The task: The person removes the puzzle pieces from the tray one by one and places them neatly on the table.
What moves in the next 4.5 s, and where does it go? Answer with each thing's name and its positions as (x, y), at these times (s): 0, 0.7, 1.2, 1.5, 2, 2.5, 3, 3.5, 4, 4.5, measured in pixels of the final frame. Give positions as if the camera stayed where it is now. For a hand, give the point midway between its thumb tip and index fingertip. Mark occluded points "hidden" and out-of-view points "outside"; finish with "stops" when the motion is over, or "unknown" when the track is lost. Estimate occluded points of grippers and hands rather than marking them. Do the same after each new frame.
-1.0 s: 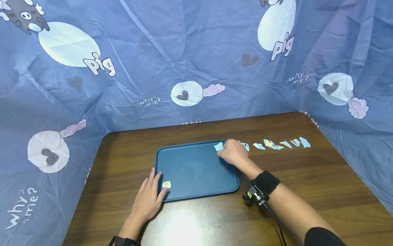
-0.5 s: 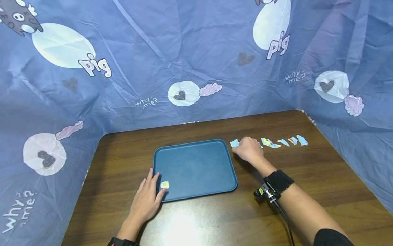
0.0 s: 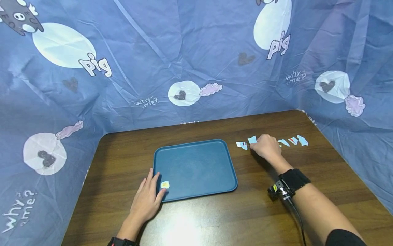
light blue puzzle piece: (252, 140) (274, 135) (298, 133) (308, 134) (315, 137) (312, 138) stops
right hand: (250, 146) (270, 139) (292, 135) (301, 136) (308, 138) (306, 139) (313, 138) (288, 132) (231, 135) (194, 157)

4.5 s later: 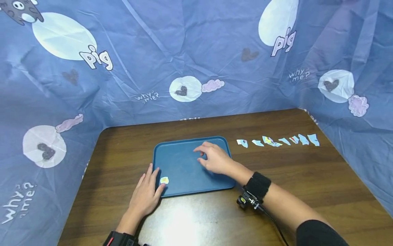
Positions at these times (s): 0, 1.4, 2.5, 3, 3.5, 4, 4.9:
yellow and white puzzle piece: (164, 180) (164, 180) (196, 156) (232, 142) (270, 136) (302, 134) (323, 142)
right hand: (194, 154) (166, 178) (195, 155) (230, 142) (267, 136) (298, 135) (317, 144)

